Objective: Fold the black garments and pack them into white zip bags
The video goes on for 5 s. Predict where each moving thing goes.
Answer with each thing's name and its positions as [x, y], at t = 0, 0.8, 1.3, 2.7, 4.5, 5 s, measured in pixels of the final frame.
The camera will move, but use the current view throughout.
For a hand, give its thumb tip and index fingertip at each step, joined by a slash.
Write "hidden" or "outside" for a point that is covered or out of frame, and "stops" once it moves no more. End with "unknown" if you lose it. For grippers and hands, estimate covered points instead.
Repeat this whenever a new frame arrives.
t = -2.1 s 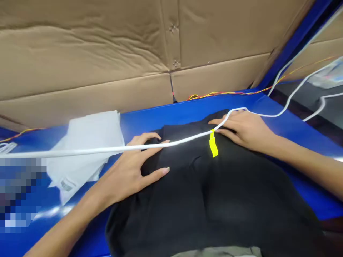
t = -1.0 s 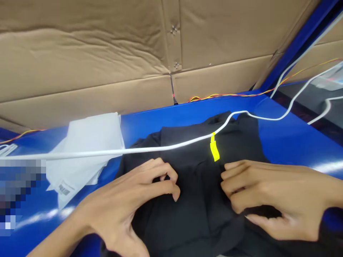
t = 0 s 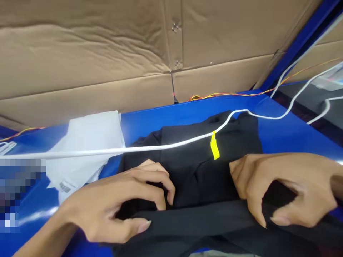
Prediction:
black garment with white logo: [204, 221] [204, 189] [197, 166] [210, 179] [218, 185] [198, 181]
left hand: [149, 221]/[161, 226] [142, 170]/[141, 179] [144, 150]/[149, 133] [150, 171]/[161, 144] [173, 230]/[199, 192] unknown
right hand: [267, 234]/[267, 235] [323, 182]/[267, 190] [230, 134]/[224, 133] [258, 155]/[234, 142] [275, 157]/[229, 161] [250, 240]/[204, 165]

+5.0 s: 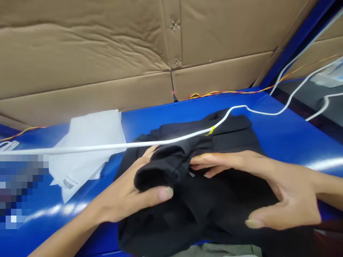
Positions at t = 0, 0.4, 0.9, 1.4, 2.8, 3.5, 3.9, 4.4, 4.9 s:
black garment with white logo: [196, 175] [183, 167] [183, 163] [185, 159] [201, 160] [202, 164] [201, 165] [202, 167] [202, 163]
right hand: [244, 228]/[201, 160] [213, 189]/[199, 164] [225, 166]/[207, 153] [225, 154]/[208, 140] [219, 146]/[206, 121] [212, 144]/[203, 129] [214, 143]/[213, 138] [214, 148]/[202, 132] [215, 150]/[214, 125]

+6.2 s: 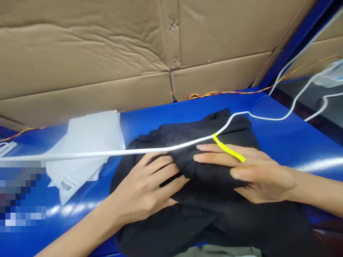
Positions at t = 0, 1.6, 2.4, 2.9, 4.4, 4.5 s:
black garment with white logo: [204, 171] [205, 165] [205, 159] [208, 172] [195, 187] [198, 192]
white zip bag: [94, 142] [94, 142] [114, 131] [165, 136] [184, 141] [185, 141]
left hand: [184, 197]/[186, 180] [150, 150]/[155, 141] [118, 134]/[127, 128] [134, 145]/[151, 146] [172, 172]/[197, 155] [171, 172]/[198, 157]
right hand: [224, 177]/[207, 168] [222, 170]/[216, 182] [223, 163]/[211, 168] [221, 191]/[224, 206] [222, 213]/[200, 212] [219, 224]/[199, 223]

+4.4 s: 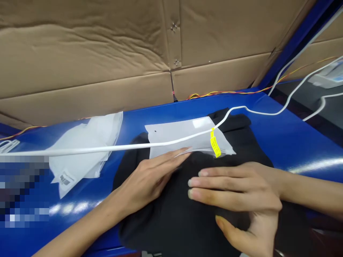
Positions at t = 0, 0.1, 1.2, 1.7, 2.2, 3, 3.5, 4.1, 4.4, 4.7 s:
black garment with white logo: [196, 182] [198, 187] [197, 186] [189, 175] [189, 172] [189, 159] [192, 157] [191, 152] [190, 152] [188, 148]
left hand: [173, 169]/[197, 152] [171, 169]/[198, 153] [177, 170]/[194, 148] [181, 184]/[194, 148] [177, 178]/[194, 148] [158, 164]/[173, 157] [170, 169]/[183, 160] [176, 177]/[194, 170] [175, 171]/[188, 158] [174, 177]/[191, 172]
right hand: [221, 206]/[200, 205] [218, 217]/[199, 215] [222, 223]/[211, 240] [205, 177]/[196, 179] [213, 170]/[191, 165] [219, 156]/[196, 152] [225, 149]/[202, 145] [220, 151]/[190, 146] [219, 161]/[201, 158] [218, 147]/[205, 148]

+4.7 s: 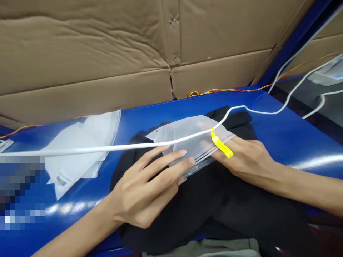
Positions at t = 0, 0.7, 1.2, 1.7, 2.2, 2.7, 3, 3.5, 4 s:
black garment with white logo: [188, 146] [185, 142] [184, 143] [180, 136] [167, 131] [145, 120] [146, 118] stops
white zip bag: [188, 141] [184, 136] [183, 138] [179, 132] [166, 129] [141, 117] [142, 115] stops
left hand: [173, 177]/[192, 171] [167, 160]/[164, 174] [172, 161]/[190, 148] [157, 150]/[171, 146] [143, 141]/[162, 126] [126, 128]/[138, 114] [136, 128]/[138, 111] [167, 190]/[165, 187] [155, 217]/[155, 218]
right hand: [219, 146]/[205, 147] [218, 150]/[197, 152] [215, 155]/[200, 151] [210, 165]/[186, 159] [212, 171]/[193, 170] [215, 163]/[193, 164] [214, 163]/[193, 165] [222, 198]/[218, 182] [238, 194]/[237, 201]

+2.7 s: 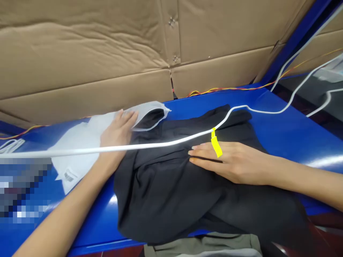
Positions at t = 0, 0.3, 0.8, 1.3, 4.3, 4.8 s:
black garment with orange logo: [198, 189] [198, 189] [195, 191] [195, 201] [194, 194] [195, 197]
left hand: [127, 127]/[139, 114] [137, 127]/[139, 111] [165, 185]/[163, 183] [154, 211]/[154, 212] [143, 206]/[148, 210] [144, 212]/[149, 212]
right hand: [213, 161]/[192, 162] [213, 162]/[192, 163] [219, 195]/[215, 179] [235, 191]/[234, 197] [230, 181]/[216, 180] [286, 238]/[221, 188]

